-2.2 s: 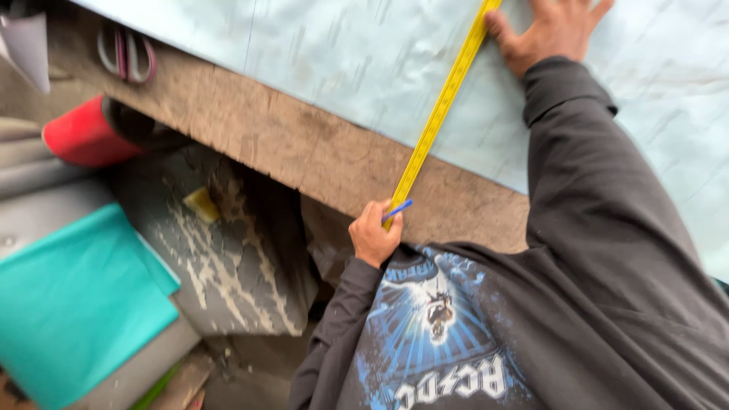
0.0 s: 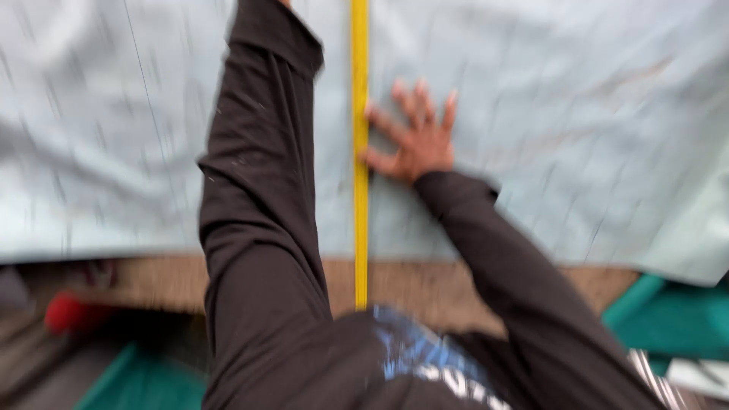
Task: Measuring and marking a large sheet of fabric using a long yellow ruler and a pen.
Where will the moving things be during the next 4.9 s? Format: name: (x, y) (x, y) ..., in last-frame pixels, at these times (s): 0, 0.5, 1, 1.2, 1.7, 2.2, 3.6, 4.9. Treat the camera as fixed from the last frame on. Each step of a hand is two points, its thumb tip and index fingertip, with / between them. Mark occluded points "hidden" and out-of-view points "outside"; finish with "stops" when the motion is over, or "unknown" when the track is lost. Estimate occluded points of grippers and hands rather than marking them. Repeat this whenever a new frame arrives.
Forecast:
long yellow ruler: (360, 125) (362, 167) (364, 205) (350, 202) (239, 200) (174, 118) (188, 162) (177, 107)
blue pen: hidden (322, 285) (361, 285) (339, 291) (260, 302) (212, 287) (219, 289) outside

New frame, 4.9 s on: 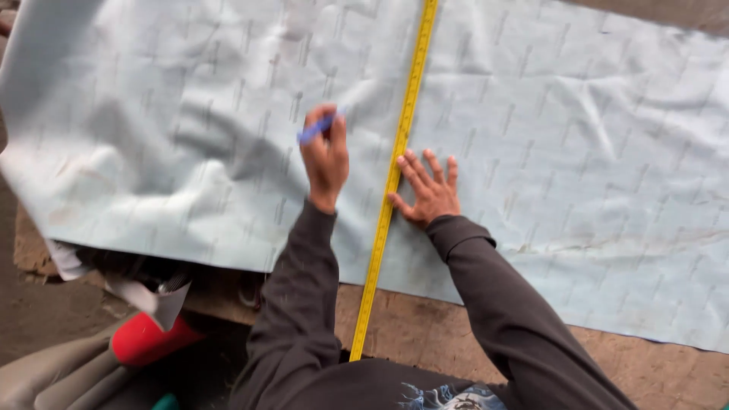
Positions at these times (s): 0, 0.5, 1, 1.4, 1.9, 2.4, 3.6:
long yellow ruler: (399, 157) (399, 151) (396, 154) (398, 152) (398, 151) (407, 149) (392, 144)
blue pen: (318, 128) outside outside outside outside (359, 74) (360, 292)
left hand: (337, 117)/(339, 117) outside outside outside outside (385, 72)/(391, 90) (370, 292)/(356, 286)
right hand: (388, 196)/(399, 157) (387, 198)/(399, 159) (387, 199)/(399, 160) (385, 199)/(398, 159) (385, 197)/(400, 157) (396, 189)/(409, 152) (674, 346)/(697, 361)

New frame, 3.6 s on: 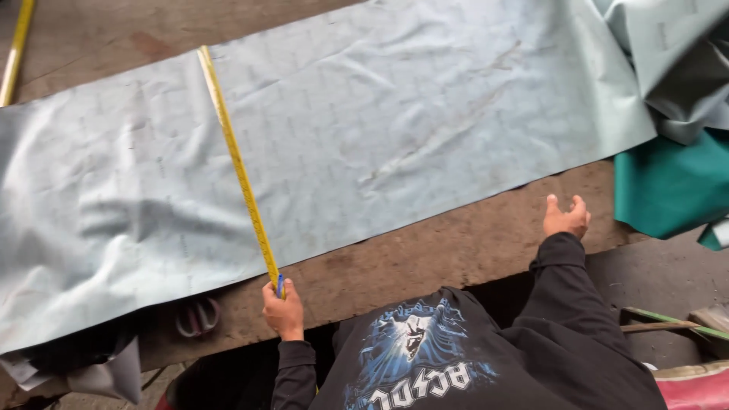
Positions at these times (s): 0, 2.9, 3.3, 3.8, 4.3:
long yellow ruler: (237, 162) (313, 252) (313, 242) (314, 246) (288, 238)
blue pen: (280, 285) (387, 331) (379, 325) (377, 331) (337, 323)
left hand: (286, 280)/(276, 283) (392, 327)/(382, 334) (387, 324)/(375, 331) (384, 329)/(371, 334) (342, 326)/(332, 326)

